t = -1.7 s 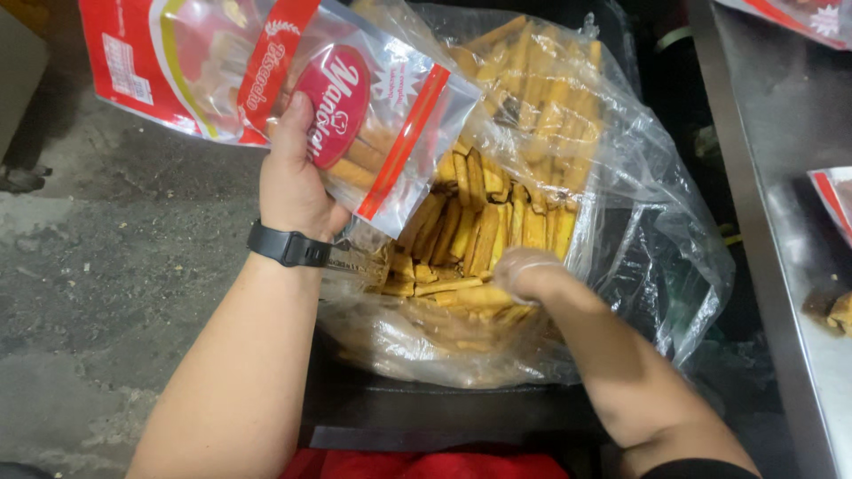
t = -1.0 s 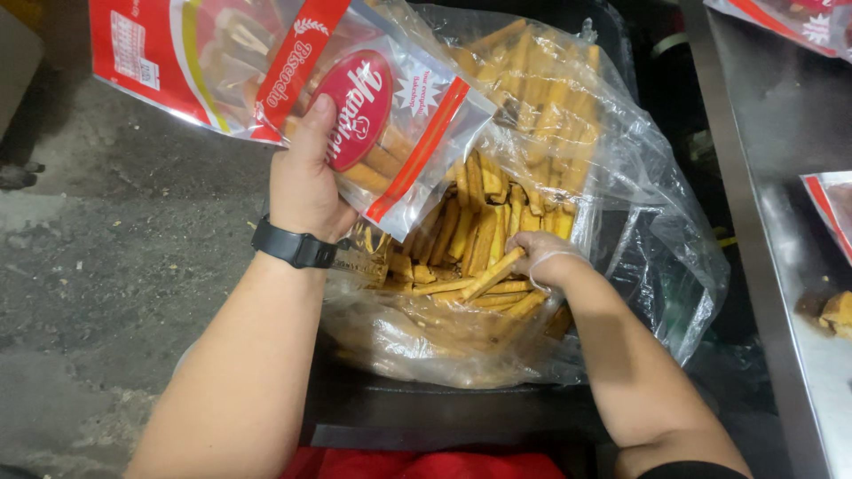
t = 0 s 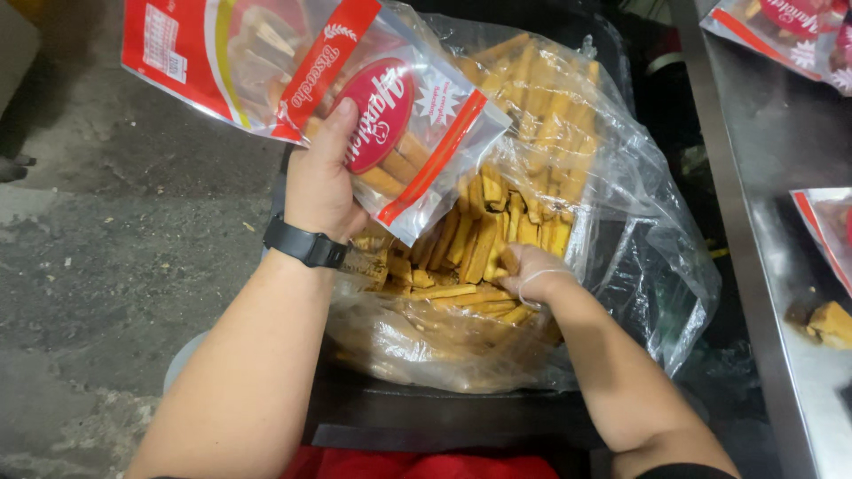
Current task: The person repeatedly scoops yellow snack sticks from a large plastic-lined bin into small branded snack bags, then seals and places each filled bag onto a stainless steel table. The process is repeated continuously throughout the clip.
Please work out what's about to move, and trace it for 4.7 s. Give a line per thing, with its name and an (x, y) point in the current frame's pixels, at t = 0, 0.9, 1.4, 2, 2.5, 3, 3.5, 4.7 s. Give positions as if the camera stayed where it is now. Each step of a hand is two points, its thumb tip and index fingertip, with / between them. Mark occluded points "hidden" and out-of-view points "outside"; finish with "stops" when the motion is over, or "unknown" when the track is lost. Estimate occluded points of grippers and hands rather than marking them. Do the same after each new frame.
red and clear snack pouch: (314, 90) (316, 88) (317, 88) (315, 75) (371, 96) (390, 124) (390, 114) (418, 138)
bunch of yellow snack sticks: (507, 262) (459, 277) (458, 276) (495, 201) (504, 181) (518, 192) (507, 198) (455, 202)
left hand: (347, 104)/(365, 84) (346, 101)/(360, 76) (348, 103)/(362, 82) (350, 99)/(367, 78) (388, 129)/(408, 102) (424, 171)/(414, 111) (398, 151)/(401, 108) (436, 169)/(429, 133)
right hand: (497, 282)/(503, 252) (478, 295)/(468, 264) (461, 294)/(475, 267) (490, 241)/(515, 198) (509, 217)/(519, 174) (551, 221)/(540, 170) (527, 230)/(546, 194) (501, 214)/(496, 201)

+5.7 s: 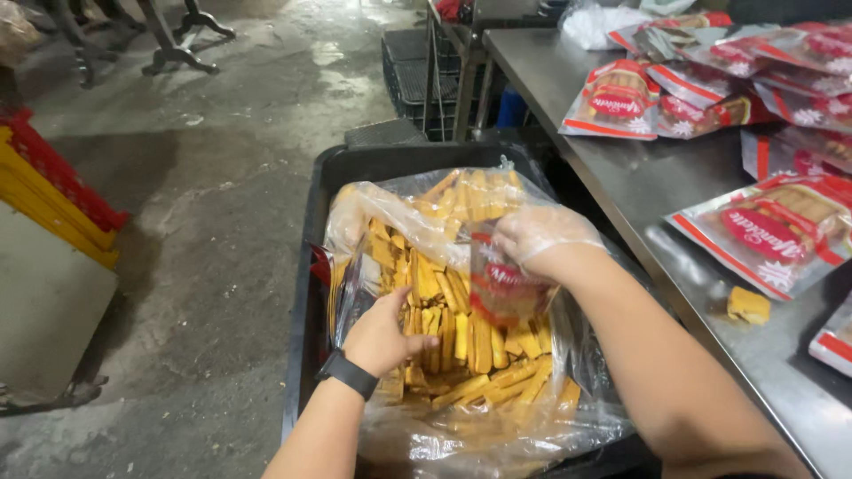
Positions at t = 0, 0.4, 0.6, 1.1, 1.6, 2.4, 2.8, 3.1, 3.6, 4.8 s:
red and clear snack pouch: (507, 277) (466, 326) (450, 307) (446, 321) (435, 337) (423, 334) (427, 337) (431, 340) (435, 351) (444, 362)
left hand: (434, 343)/(407, 290) (448, 357)/(451, 324) (432, 337)/(434, 302) (435, 327)/(436, 305) (423, 317)/(429, 312) (409, 301)/(417, 305) (416, 309)/(422, 307) (421, 314)/(426, 312) (429, 322)/(432, 320) (440, 323)/(437, 323)
right hand: (495, 242)/(502, 247) (497, 258)/(493, 236) (534, 258)/(543, 215) (506, 305)/(505, 293) (496, 320)/(491, 313) (484, 325)/(478, 309) (483, 327)/(479, 316) (478, 322)/(471, 308) (469, 324)/(466, 315) (446, 333)/(452, 329)

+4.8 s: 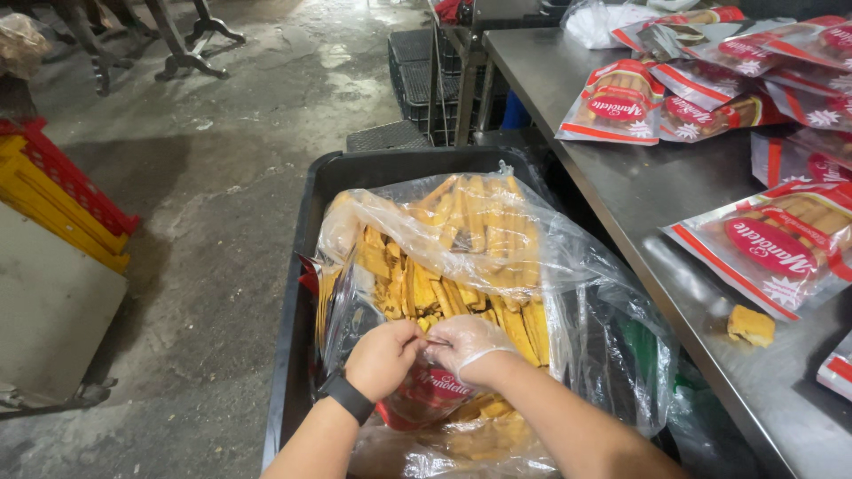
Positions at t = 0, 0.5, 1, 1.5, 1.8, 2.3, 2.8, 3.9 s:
red and clear snack pouch: (426, 383) (397, 379) (382, 369) outside outside hidden hidden hidden
red and clear snack pouch: hidden hidden hidden (366, 327) (366, 327) (362, 320) (361, 326) (483, 359)
left hand: (422, 341)/(419, 342) (385, 319)/(383, 316) (349, 301)/(345, 300) (384, 353)/(368, 325) (376, 348)/(339, 314) (331, 328)/(324, 322) (337, 331)/(326, 320) (423, 353)/(423, 352)
right hand: (427, 353)/(435, 348) (419, 349)/(427, 351) (415, 350)/(423, 358) outside (617, 245)/(649, 216) (499, 327)/(498, 296) (477, 352)/(473, 325) (515, 300)/(511, 299)

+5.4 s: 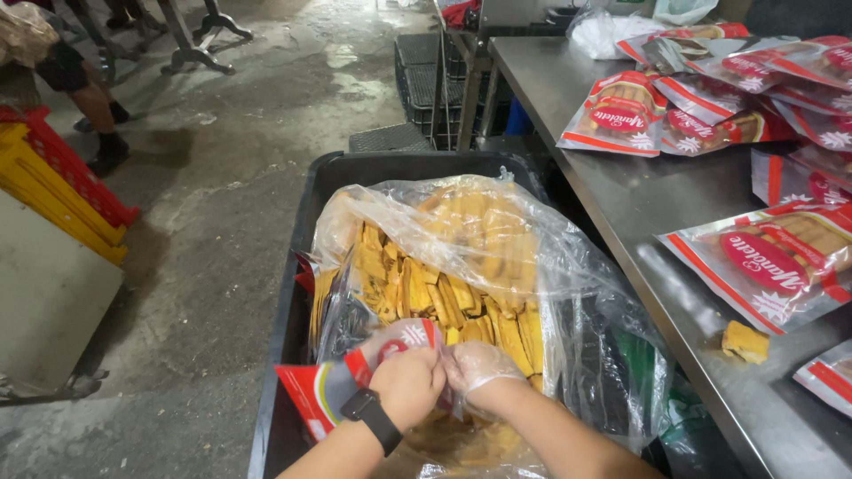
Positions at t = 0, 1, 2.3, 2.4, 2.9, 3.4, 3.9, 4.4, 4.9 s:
red and clear snack pouch: (357, 373) (383, 323) (474, 387) (476, 388) (479, 388) (478, 377) (471, 364) (433, 296) (430, 294)
left hand: (441, 364)/(432, 370) (449, 364)/(435, 372) (409, 325)/(401, 318) (410, 332)/(399, 321) (412, 333)/(401, 322) (391, 320)/(392, 319) (379, 316)/(385, 315) (335, 287)/(342, 287) (337, 293)/(341, 295)
right hand: (444, 364)/(450, 366) (438, 365)/(431, 358) (443, 350)/(419, 362) (447, 353)/(422, 364) (452, 356)/(425, 367) (441, 344)/(414, 355) (445, 340)/(417, 353) (520, 291)/(500, 288) (520, 291)/(503, 289)

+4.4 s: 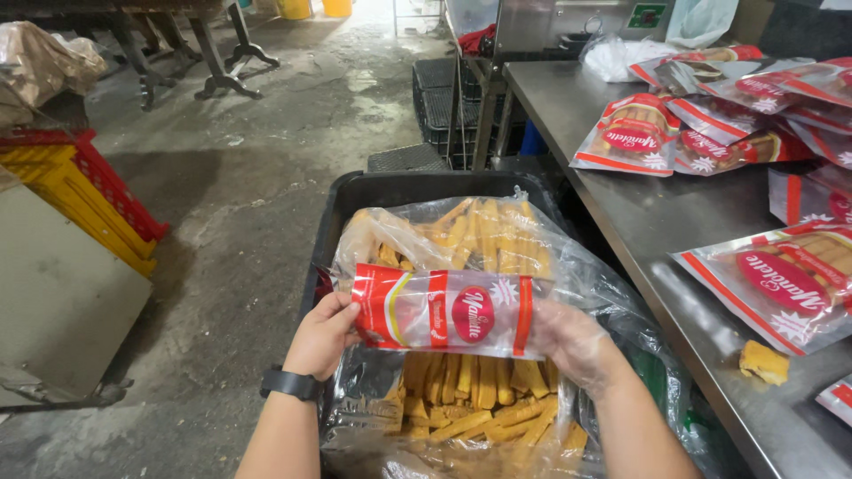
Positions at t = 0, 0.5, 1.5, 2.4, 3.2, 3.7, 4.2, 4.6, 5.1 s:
red and clear snack pouch: (450, 311) (447, 309) (239, 260) (242, 267) (256, 269) (250, 265) (269, 291) (356, 290) (372, 301)
bunch of yellow snack sticks: hidden hidden (508, 364) (508, 364) (483, 363) (479, 360) (403, 338) (387, 307) (359, 308)
left hand: (356, 301)/(362, 301) (358, 307)/(361, 309) (298, 292)/(290, 270) (302, 291)/(281, 272) (310, 294)/(297, 273) (306, 293)/(296, 273) (313, 294)/(326, 280) (416, 334)/(419, 310) (359, 310)/(376, 294)
right hand: (536, 307)/(515, 304) (535, 307)/(519, 305) (518, 343)/(524, 338) (468, 380)/(483, 367) (460, 385)/(492, 359) (452, 390)/(487, 348) (414, 378)/(419, 319) (400, 364)/(403, 317) (390, 381)/(383, 335)

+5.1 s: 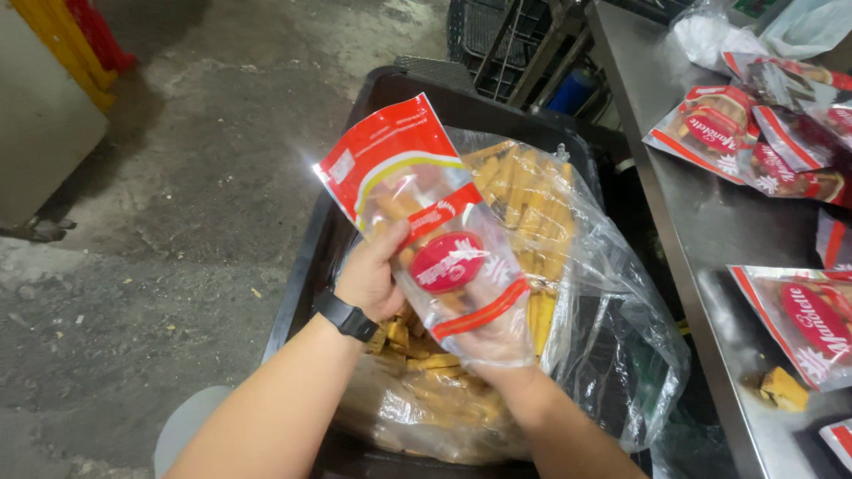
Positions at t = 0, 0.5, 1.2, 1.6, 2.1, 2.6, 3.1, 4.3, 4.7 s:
red and clear snack pouch: (426, 224) (403, 207) (420, 226) (324, 176) (343, 179) (357, 188) (346, 175) (406, 207) (405, 207)
bunch of yellow snack sticks: (410, 226) (390, 213) (395, 217) (289, 182) (306, 187) (318, 183) (319, 184) (367, 200) (370, 204)
bunch of yellow snack sticks: hidden hidden hidden (454, 307) (452, 304) (451, 300) (449, 296) (476, 278) (457, 246)
left hand: (412, 229)/(430, 217) (401, 221)/(411, 198) (398, 225)/(400, 189) (287, 181)/(298, 152) (290, 182)/(304, 154) (308, 183)/(324, 155) (313, 176)/(319, 151) (373, 214)/(382, 174) (382, 220)/(387, 177)
right hand: (436, 314)/(442, 265) (451, 326)/(455, 260) (492, 346)/(447, 268) (486, 308)/(477, 295) (471, 305)/(452, 301) (418, 314)/(411, 280) (441, 306)/(452, 261) (504, 310)/(491, 258) (502, 277)/(503, 244)

